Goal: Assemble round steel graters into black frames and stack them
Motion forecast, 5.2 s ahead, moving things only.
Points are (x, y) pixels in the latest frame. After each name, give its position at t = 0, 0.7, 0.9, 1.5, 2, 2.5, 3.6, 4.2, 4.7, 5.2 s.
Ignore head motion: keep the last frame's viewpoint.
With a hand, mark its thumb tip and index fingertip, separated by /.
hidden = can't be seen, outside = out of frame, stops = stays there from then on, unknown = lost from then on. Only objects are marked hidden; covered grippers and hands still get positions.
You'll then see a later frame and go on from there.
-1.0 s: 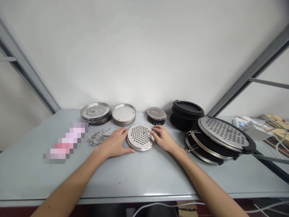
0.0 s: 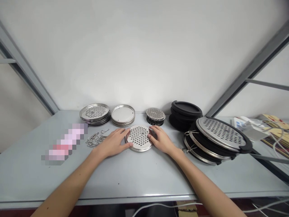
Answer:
round perforated steel grater with patterned underside: (139, 138) (139, 138) (140, 138) (138, 130) (140, 125) (140, 123) (139, 127) (140, 131) stops
left hand: (132, 144)/(132, 129) (132, 152)/(131, 130) (134, 149)/(135, 134) (129, 131)/(130, 126) (130, 128)/(131, 127) (131, 130)/(131, 125) (127, 131)/(129, 126) (131, 134)/(134, 128) (131, 138)/(136, 128) (132, 135)/(134, 126)
right hand: (149, 135)/(148, 128) (148, 135)/(145, 130) (148, 134)/(145, 130) (149, 133)/(147, 127) (150, 131)/(148, 124) (152, 128)/(148, 124) (151, 130)/(149, 125) (149, 133)/(149, 124) (149, 135)/(146, 130) (149, 133)/(149, 127)

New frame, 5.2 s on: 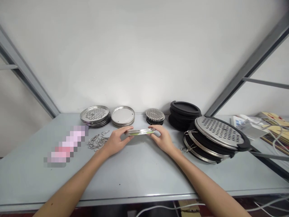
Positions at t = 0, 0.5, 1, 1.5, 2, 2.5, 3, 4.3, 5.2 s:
round perforated steel grater with patterned underside: (140, 131) (140, 134) (141, 132) (140, 129) (140, 130) (141, 135) (139, 135) (139, 140) (141, 139)
left hand: (132, 136)/(134, 127) (134, 139)/(138, 131) (133, 137)/(135, 128) (132, 134)/(135, 128) (131, 135)/(133, 128) (132, 140)/(137, 131) (135, 147)/(135, 130) (137, 152)/(135, 130) (137, 152)/(135, 130)
right hand: (149, 133)/(148, 128) (149, 136)/(148, 129) (149, 134)/(148, 130) (149, 132)/(149, 124) (151, 132)/(150, 126) (150, 138)/(147, 128) (150, 137)/(145, 130) (143, 147)/(142, 131) (154, 126)/(155, 117)

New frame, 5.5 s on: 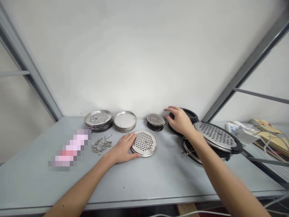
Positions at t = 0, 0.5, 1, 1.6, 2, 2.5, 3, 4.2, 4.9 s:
round black plastic frame: (184, 115) (185, 115) (184, 115) (183, 118) (182, 117) (145, 122) (145, 129) (146, 131) (133, 119)
right hand: (166, 115)/(164, 111) (179, 119)/(175, 110) (178, 115)/(175, 110) (174, 120)/(173, 113) (169, 112)/(173, 111) (145, 132)/(142, 125) (143, 140)/(141, 134) (158, 130)/(154, 129) (153, 137)/(154, 124)

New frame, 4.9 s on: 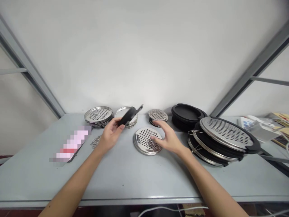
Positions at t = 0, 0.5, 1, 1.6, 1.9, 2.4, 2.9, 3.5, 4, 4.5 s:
round perforated steel grater with patterned underside: (148, 141) (147, 138) (158, 125) (150, 135) (147, 137) (147, 138) (146, 142) (145, 143) (143, 144) (143, 145)
round black plastic frame: (130, 115) (127, 115) (131, 123) (139, 142) (136, 141) (137, 142) (136, 144) (138, 143) (140, 144) (140, 145)
left hand: (126, 126)/(126, 121) (120, 122)/(121, 118) (123, 128)/(126, 122) (129, 152)/(135, 149) (130, 141)/(136, 135) (128, 141)/(142, 139) (127, 140)/(140, 142) (133, 157)/(134, 129) (135, 162)/(139, 131) (132, 158)/(135, 129)
right hand: (153, 134)/(155, 120) (150, 151)/(146, 136) (169, 121)/(164, 121) (156, 141)/(153, 135) (150, 151)/(147, 144) (151, 148)/(147, 144) (154, 146)/(151, 135) (156, 159)/(151, 131) (154, 160)/(149, 132) (156, 157)/(151, 130)

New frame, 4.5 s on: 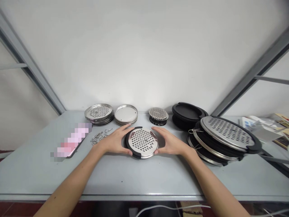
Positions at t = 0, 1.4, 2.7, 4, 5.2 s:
right hand: (156, 155)/(152, 128) (153, 154)/(149, 132) stops

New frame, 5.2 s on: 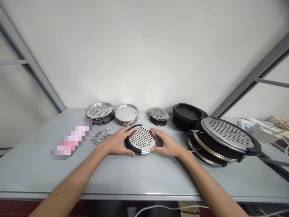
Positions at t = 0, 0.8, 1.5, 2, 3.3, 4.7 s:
round perforated steel grater with patterned underside: (142, 139) (142, 139) (142, 138) (146, 129) (143, 130) hidden
round black plastic frame: (140, 139) (140, 140) (139, 138) (145, 131) (143, 131) (142, 139)
left hand: (134, 156)/(137, 128) (134, 155)/(136, 126) (135, 154)/(137, 128) (135, 134)/(137, 127) (129, 132)/(133, 127) (141, 157)/(139, 126)
right hand: (152, 152)/(150, 130) (152, 151)/(150, 129) (152, 150)/(149, 129) (158, 133)/(157, 124) (157, 135)/(154, 124) (153, 135)/(157, 144)

